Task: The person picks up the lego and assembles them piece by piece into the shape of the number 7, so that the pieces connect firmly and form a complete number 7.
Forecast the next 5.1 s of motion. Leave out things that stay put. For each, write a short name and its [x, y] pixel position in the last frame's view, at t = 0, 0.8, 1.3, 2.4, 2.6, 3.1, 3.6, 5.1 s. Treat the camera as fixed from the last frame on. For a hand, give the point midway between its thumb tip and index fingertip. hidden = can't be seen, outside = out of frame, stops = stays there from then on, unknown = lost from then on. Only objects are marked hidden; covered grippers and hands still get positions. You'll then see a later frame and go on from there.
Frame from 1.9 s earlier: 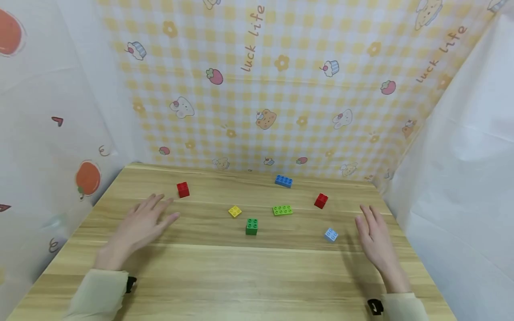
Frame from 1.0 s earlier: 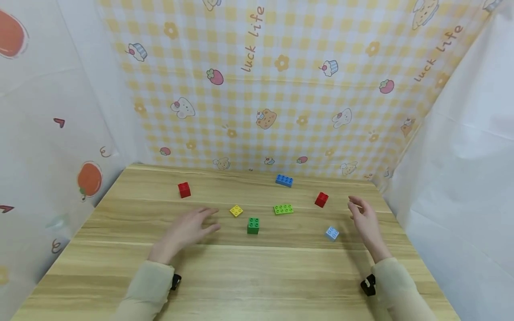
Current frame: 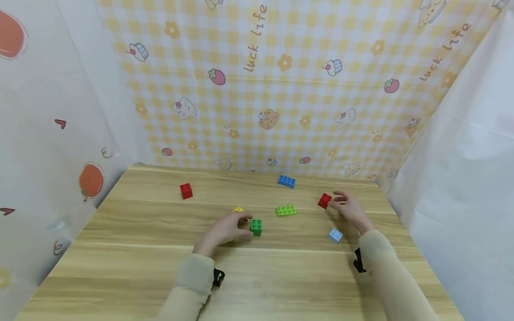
red square lego brick: [324, 201] [324, 199] [316, 193] [271, 207] [265, 211] [262, 216] [259, 219] [258, 220]
right hand: [330, 198] [323, 199] [314, 193] [268, 209] [261, 213] [257, 217] [254, 220] [252, 221]

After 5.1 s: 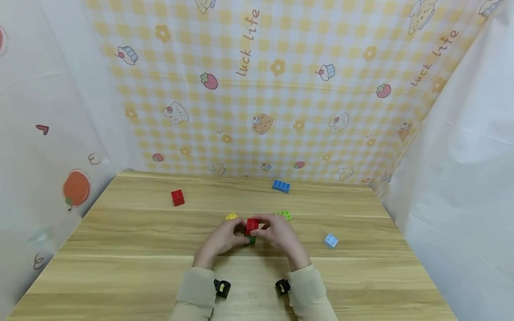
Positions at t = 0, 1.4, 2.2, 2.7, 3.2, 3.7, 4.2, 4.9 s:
left hand: [247, 236] [248, 237] [228, 225] [203, 214] [190, 201] [181, 195] [177, 196] [176, 198]

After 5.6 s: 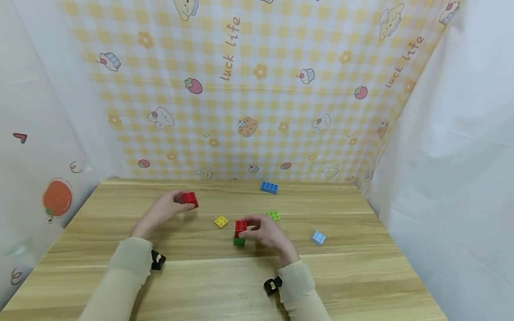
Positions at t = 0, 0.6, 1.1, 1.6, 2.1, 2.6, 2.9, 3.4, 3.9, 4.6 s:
red square lego brick: [190, 200] [219, 201] [235, 212] [240, 217] stops
left hand: [188, 201] [218, 203] [236, 216] [240, 220] stops

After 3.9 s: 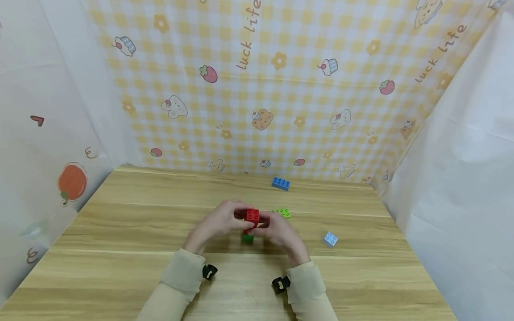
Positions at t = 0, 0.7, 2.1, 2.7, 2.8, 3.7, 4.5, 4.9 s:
right hand: [243, 227] [243, 227] [272, 218] [289, 209] [288, 209] [283, 219] [286, 218] [281, 210]

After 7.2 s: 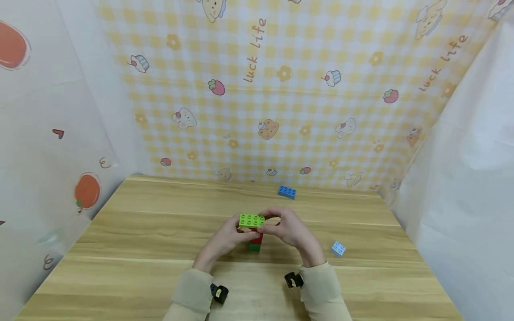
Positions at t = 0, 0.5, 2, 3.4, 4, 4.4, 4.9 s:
yellow square lego plate: [239, 228] [239, 228] [239, 228] [236, 227] [235, 227] [233, 223] [230, 221]
left hand: [254, 230] [245, 224] [228, 227] [234, 231] [234, 230] [233, 227] [231, 224]

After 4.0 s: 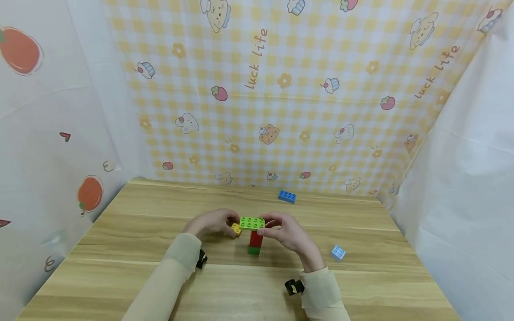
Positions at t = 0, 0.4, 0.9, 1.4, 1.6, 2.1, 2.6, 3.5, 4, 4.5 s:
left hand: [235, 232] [234, 229] [232, 226] [235, 226] [236, 226] [236, 223] [238, 223] stops

